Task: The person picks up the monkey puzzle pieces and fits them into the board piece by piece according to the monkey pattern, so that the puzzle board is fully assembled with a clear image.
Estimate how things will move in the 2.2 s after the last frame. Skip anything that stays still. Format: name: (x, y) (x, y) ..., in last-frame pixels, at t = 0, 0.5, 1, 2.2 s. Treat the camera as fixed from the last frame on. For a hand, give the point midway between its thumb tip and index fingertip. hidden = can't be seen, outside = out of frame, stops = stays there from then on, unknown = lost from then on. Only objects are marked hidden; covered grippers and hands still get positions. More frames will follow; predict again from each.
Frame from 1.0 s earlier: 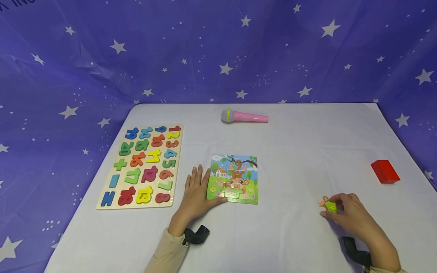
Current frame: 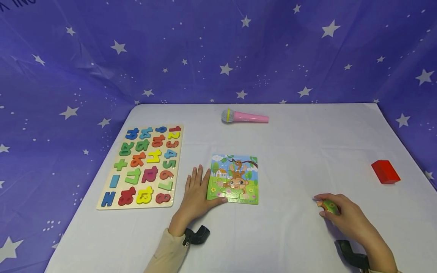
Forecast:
green monkey puzzle piece: (328, 206) (324, 204) (279, 195) hidden
right hand: (318, 208) (313, 208) (277, 196) unknown

